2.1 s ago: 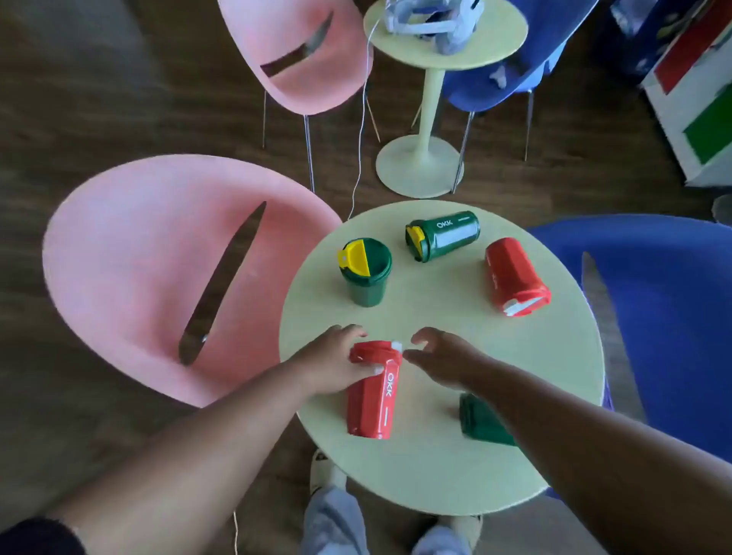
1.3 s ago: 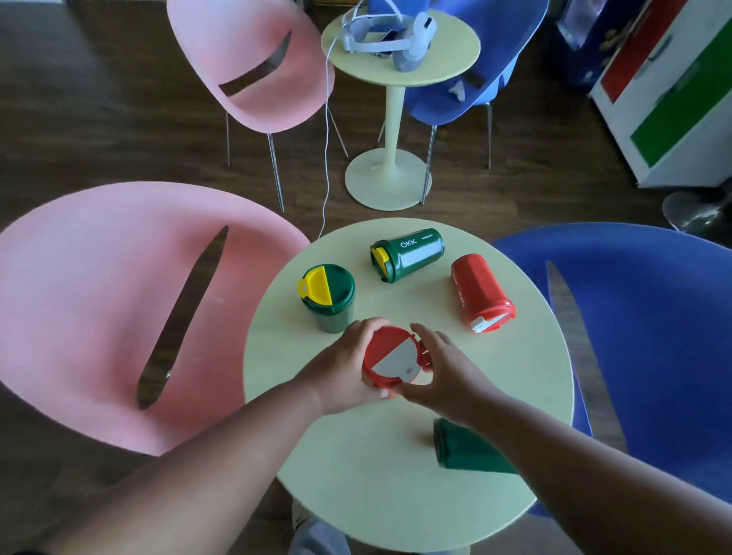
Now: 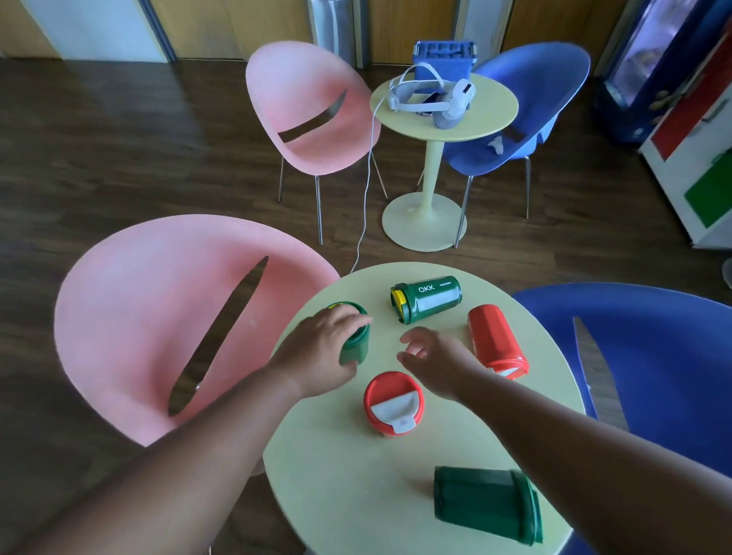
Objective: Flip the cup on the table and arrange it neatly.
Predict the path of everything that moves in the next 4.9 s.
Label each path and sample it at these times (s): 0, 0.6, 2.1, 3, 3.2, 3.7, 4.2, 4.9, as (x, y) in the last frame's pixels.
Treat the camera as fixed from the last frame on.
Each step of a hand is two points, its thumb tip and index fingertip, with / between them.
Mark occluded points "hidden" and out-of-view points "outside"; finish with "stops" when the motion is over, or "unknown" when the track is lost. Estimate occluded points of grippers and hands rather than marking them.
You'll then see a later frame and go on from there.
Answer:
green cup with yellow lid flap: (351, 333) (366, 340) (381, 346) stops
green cup with yellow lid flap: (427, 299) (427, 299) (421, 295) (429, 321) (427, 322) (421, 319) stops
red cup with white lid flap: (496, 341) (496, 341) (496, 341) (496, 341) (496, 341) (499, 342) (499, 347) (483, 355)
left hand: (354, 361)/(368, 317) (347, 357)/(378, 309) (412, 300)/(417, 278) (441, 297)/(438, 295) (438, 296)/(439, 291) (529, 358)/(515, 324) (509, 374)/(500, 342) (474, 339)/(460, 339)
right hand: (398, 351)/(400, 339) (378, 327)/(384, 321) (420, 310)/(434, 296) (445, 322)/(436, 333) (457, 324)/(448, 333) (531, 361)/(540, 340) (530, 371)/(520, 359) (506, 339)/(506, 352)

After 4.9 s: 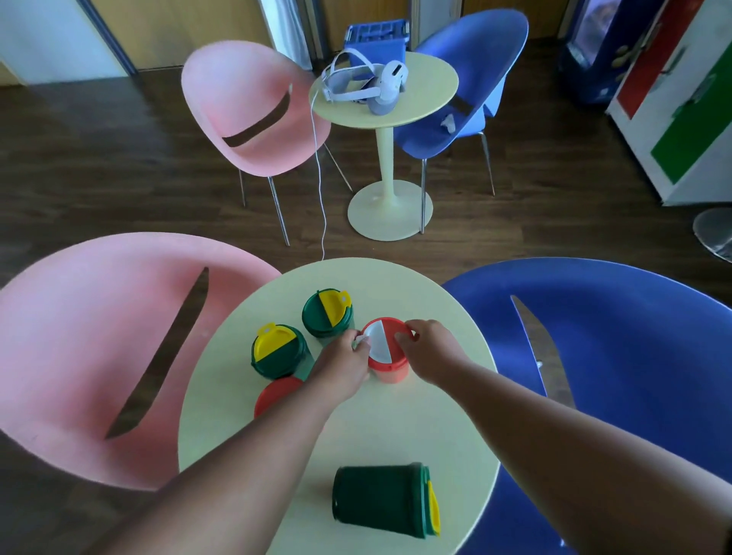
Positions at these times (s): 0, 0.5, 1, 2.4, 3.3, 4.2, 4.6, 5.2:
red cup with white lid flap: (276, 397) (276, 397) (276, 397) (276, 397) (293, 422) (313, 412) (305, 408) (305, 408)
green cup with yellow lid flap: (385, 499) (385, 499) (401, 498) (375, 421) (366, 418) (369, 407) stops
left hand: (368, 336)/(362, 335) (398, 433)/(390, 423) (383, 537)/(412, 464) (372, 455)/(367, 379) (291, 459)/(305, 383) (296, 436)/(328, 377) (296, 366)/(292, 322) (297, 345)/(294, 329)
right hand: (403, 331)/(405, 345) (425, 406)/(425, 395) (433, 486)/(430, 493) (375, 413)/(390, 399) (351, 439)/(374, 373) (347, 442)/(373, 367) (351, 387)/(379, 357) (359, 363)/(389, 314)

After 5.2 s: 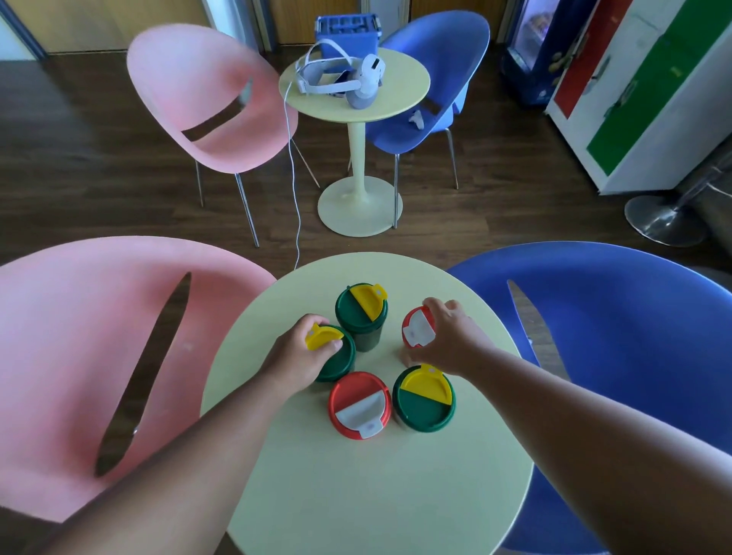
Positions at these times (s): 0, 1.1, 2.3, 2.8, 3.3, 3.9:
green cup with yellow lid flap: (363, 316) (383, 317) stops
left hand: (338, 343)/(329, 327) (392, 337)/(386, 283) (339, 335)/(340, 321) (342, 335)/(334, 320) (340, 332)/(328, 324) (375, 319)/(391, 280)
right hand: (405, 354)/(424, 303) (402, 356)/(423, 304) (422, 311)/(439, 306) (443, 315)/(440, 303) (448, 323)/(445, 317) (424, 309)/(427, 294)

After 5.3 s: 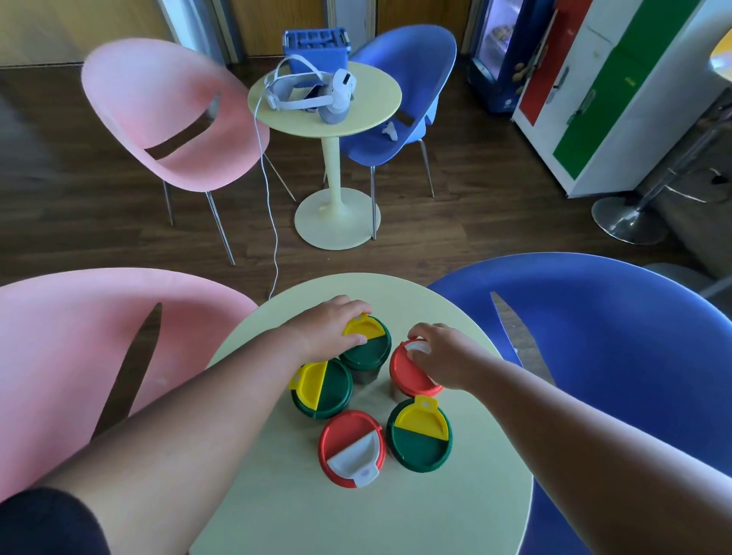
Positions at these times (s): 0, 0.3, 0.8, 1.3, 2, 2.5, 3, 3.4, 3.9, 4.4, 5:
green cup with yellow lid flap: (321, 388) (321, 388) (324, 386) (323, 383) (331, 403) stops
green cup with yellow lid flap: (419, 435) (419, 435) (419, 435) (419, 435) (419, 435) (426, 447) (430, 450) (432, 452) (422, 435) stops
left hand: (365, 334)/(371, 310) (364, 333)/(376, 312) (322, 359)/(315, 334) (320, 376)/(309, 353) (367, 484)/(343, 422) (380, 484)/(341, 415) (382, 483)/(347, 409) (379, 485)/(338, 413) stops
right hand: (412, 343)/(407, 330) (412, 344)/(406, 332) (422, 357)/(424, 332) (418, 364)/(421, 333) (427, 428)/(435, 395) (432, 444)/(436, 400) (437, 419)/(459, 425) (432, 494)/(428, 390) (410, 472)/(434, 408) (401, 473)/(427, 408) (402, 474)/(430, 406)

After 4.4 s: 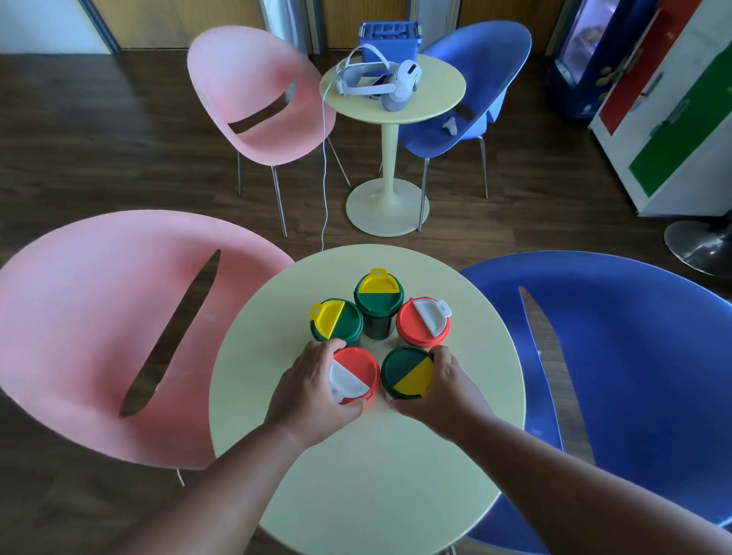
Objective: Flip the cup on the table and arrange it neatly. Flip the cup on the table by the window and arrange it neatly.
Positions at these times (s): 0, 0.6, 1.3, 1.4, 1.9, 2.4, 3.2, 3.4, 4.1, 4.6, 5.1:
red cup with white lid flap: (353, 377) (355, 375) (353, 375) (353, 375) (352, 376) (353, 397) hidden hidden hidden hidden hidden
left hand: (363, 402)/(343, 345) (366, 402)/(345, 343) (363, 402)/(342, 346) (363, 402)/(341, 347) (367, 404)/(342, 342) (378, 349)/(365, 336) outside unknown
right hand: (388, 401)/(424, 358) (389, 403)/(426, 357) (389, 402)/(426, 350) (389, 403)/(427, 349) (390, 402)/(426, 346) (441, 351)/(455, 340) outside unknown

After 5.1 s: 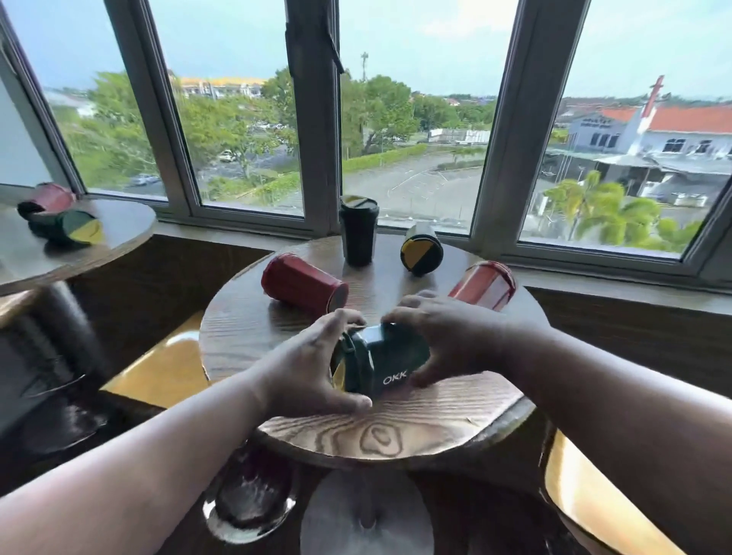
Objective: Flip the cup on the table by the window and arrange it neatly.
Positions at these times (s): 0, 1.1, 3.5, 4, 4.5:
green cup with yellow lid flap: (381, 358) (380, 288) (349, 281) (353, 281) (367, 275)
red cup with white lid flap: (304, 285) (304, 285) hidden hidden (321, 265)
left hand: (370, 409)/(367, 324) (405, 276)/(397, 235) unknown
right hand: (402, 381)/(379, 322) (378, 313)/(386, 265) (323, 259)/(334, 236) (347, 233)/(343, 230) (437, 235)/(424, 230)

